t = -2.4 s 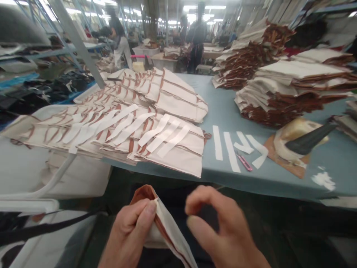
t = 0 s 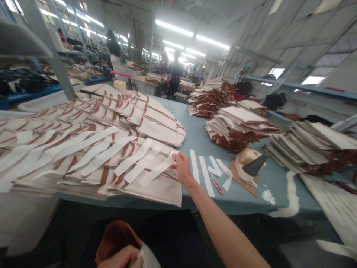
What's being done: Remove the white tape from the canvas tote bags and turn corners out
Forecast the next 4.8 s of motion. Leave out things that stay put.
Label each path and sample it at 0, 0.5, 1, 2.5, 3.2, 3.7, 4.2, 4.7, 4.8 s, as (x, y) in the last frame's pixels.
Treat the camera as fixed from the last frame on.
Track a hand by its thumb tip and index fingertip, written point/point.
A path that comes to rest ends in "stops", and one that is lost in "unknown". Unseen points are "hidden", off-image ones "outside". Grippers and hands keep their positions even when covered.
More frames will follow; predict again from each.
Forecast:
white tape strip: (160, 169) (187, 242) outside outside outside outside outside outside outside
right hand: (170, 151)/(169, 154) (186, 226)/(182, 228) (193, 263)/(189, 266) (157, 265)/outside outside outside outside (161, 267)/outside (161, 267)/outside

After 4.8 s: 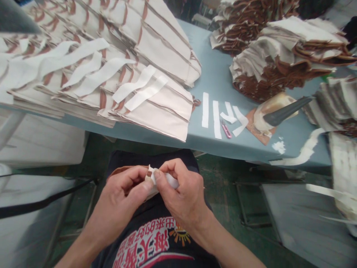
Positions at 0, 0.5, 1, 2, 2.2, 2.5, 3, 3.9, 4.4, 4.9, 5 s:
cream canvas tote bag with brown lining: (146, 188) (141, 178) (153, 189) (149, 199) (152, 197) (156, 201) (164, 202) (165, 200) (164, 202) (164, 211) (166, 217)
white tape strip: (164, 179) (160, 186) (172, 193) (168, 219) (168, 220) (166, 230) (180, 229) (179, 229) (175, 231) (176, 242) (178, 247)
left hand: (152, 178)/(155, 188) (147, 185)/(156, 193) (153, 179)/(159, 188) (142, 182)/(151, 188) (142, 184)/(155, 185) (146, 192)/(166, 197) (139, 187)/(156, 182) (156, 199)/(154, 208) (147, 199)/(139, 216) (161, 206)/(148, 228) (169, 206)/(148, 228)
right hand: (158, 171)/(160, 176) (157, 179)/(161, 183) (168, 160)/(168, 167) (157, 184)/(162, 189) (154, 187)/(161, 191) (158, 204)/(160, 203) (179, 197)/(179, 203) (174, 202)/(182, 211) (179, 202)/(181, 216) (183, 211)/(194, 224) (176, 217)/(194, 224)

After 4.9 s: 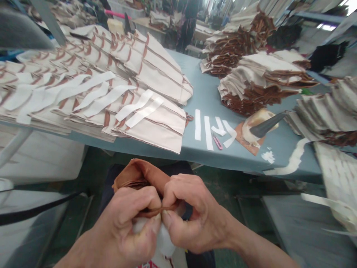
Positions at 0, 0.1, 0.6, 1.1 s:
cream canvas tote bag with brown lining: (156, 212) (157, 217) (169, 227) (174, 221)
white tape strip: (165, 238) (166, 242) (168, 229) (170, 223)
left hand: (154, 209)/(143, 229) (160, 209)/(142, 229) (155, 198)/(143, 220) (158, 195)/(145, 214)
right hand: (171, 211)/(179, 221) (165, 217)/(179, 222) (160, 212)/(176, 211) (165, 196)/(177, 207)

